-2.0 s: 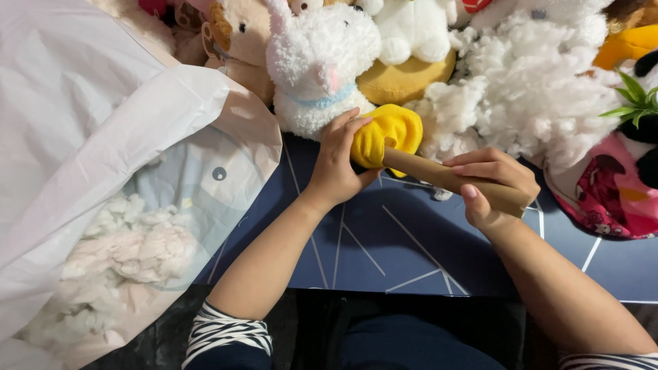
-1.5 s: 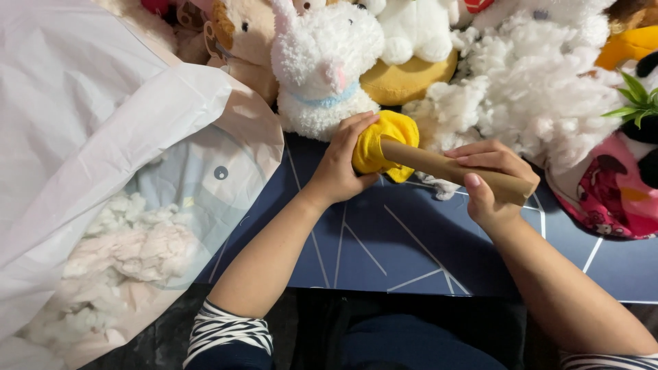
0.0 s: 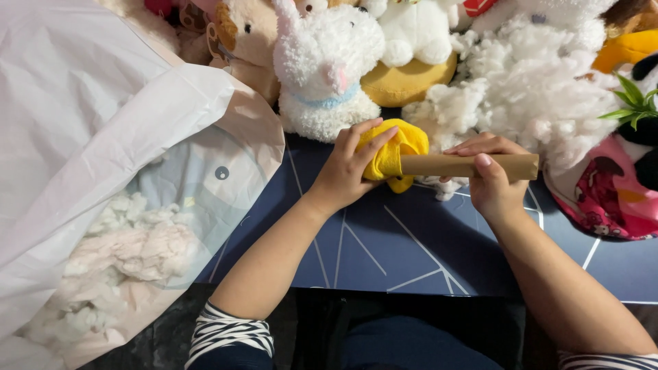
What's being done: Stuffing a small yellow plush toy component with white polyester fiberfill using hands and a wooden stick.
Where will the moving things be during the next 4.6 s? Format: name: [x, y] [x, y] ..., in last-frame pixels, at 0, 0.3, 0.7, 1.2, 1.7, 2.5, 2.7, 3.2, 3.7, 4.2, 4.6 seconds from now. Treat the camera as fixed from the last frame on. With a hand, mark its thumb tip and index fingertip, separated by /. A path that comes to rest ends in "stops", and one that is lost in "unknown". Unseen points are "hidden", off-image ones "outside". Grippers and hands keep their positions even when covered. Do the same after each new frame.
small yellow plush piece: [396, 152] [407, 158] [392, 146] [393, 155] [379, 158] [388, 156] [390, 153] [382, 158] [385, 138] [396, 142] [397, 153]
brown stuffing stick: [469, 166] [453, 191] [467, 166] [470, 151] [438, 184] [479, 142] [486, 140] [485, 156] [498, 145] [497, 143] [473, 155]
left hand: [383, 175]/[393, 130] [389, 168]/[409, 139] [385, 172]/[389, 126] [385, 167]/[395, 130] [399, 191]/[420, 160] [375, 164]/[365, 118] [366, 159]/[367, 115] [347, 132]/[366, 128] [379, 156]/[362, 112] [385, 167]/[379, 121] [398, 174]/[398, 130]
right hand: [476, 156]/[464, 158] [437, 184]/[431, 179] [479, 155]/[467, 154] [492, 138]/[480, 147] [411, 182]/[411, 172] [493, 129]/[477, 132] [503, 128]/[488, 129] [489, 145]/[476, 147] [522, 140]/[515, 141] [519, 133]/[508, 141] [472, 148]/[462, 149]

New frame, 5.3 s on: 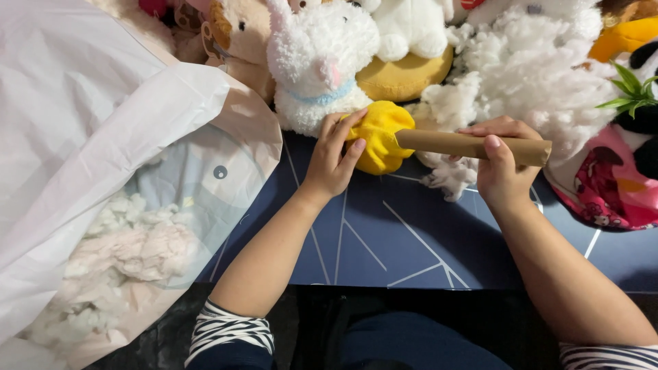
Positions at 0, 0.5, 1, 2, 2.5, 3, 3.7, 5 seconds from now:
brown stuffing stick: [474, 146] [447, 151] [433, 170] [448, 174] [430, 178] [450, 168] [431, 185] [438, 184]
left hand: [361, 139]/[365, 107] [362, 133]/[373, 111] [381, 145]/[395, 132] [403, 165]/[382, 132] [406, 173]/[397, 173] [384, 161]/[374, 162] [381, 159]/[375, 155] [380, 155]/[378, 150]
right hand: [485, 139]/[478, 141] [452, 148]/[444, 142] [407, 164]/[406, 154] [447, 174]/[444, 179] [412, 173]/[417, 167] [437, 166]/[440, 160] [426, 182]/[431, 191] [427, 184]/[433, 186]

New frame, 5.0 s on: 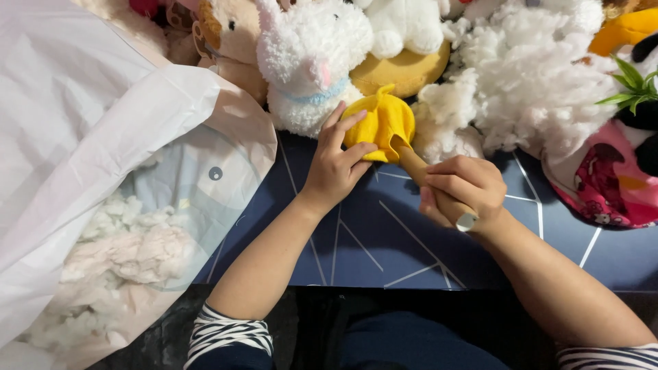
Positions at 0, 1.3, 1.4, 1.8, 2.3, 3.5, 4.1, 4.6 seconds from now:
small yellow plush piece: [379, 126] [380, 123] [382, 121] [383, 134] [376, 156] [374, 151] [371, 159] [371, 153]
brown stuffing stick: [434, 183] [453, 162] [446, 156] [458, 141] [466, 134] [458, 149] [444, 161] [461, 152]
left hand: [377, 153]/[374, 147] [383, 162]/[380, 143] [371, 163]/[382, 138] [375, 151]/[346, 105] [329, 132]/[356, 109] [352, 132]/[356, 108] [358, 142]/[365, 122] [380, 163]/[361, 112]
right hand: [423, 183]/[429, 185] [450, 165]/[452, 173] [436, 160]/[443, 156] [465, 138]/[462, 133] [482, 128]/[472, 127] [458, 144]/[452, 139] [427, 156]/[426, 150] [452, 146]/[448, 141]

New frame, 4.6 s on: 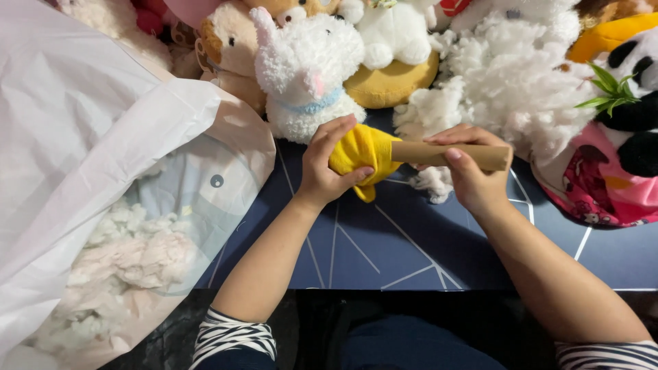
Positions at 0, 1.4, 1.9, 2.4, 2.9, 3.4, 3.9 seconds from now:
small yellow plush piece: [366, 157] [379, 156] [365, 146] [362, 156] [360, 155] [354, 154] [352, 153]
brown stuffing stick: [451, 155] [470, 135] [464, 132] [451, 147] [413, 198] [417, 191] [409, 186]
left hand: [375, 167]/[355, 118] [343, 142]/[341, 120] [354, 163]/[341, 105] [353, 146]/[351, 111] [356, 145]/[354, 116] [322, 129]/[340, 126] [324, 130]/[341, 119]
right hand: [442, 149]/[439, 145] [484, 127]/[471, 127] [494, 127]/[480, 125] [465, 138]/[454, 136] [398, 195]/[395, 191] [418, 206]/[415, 189] [407, 200]/[396, 181]

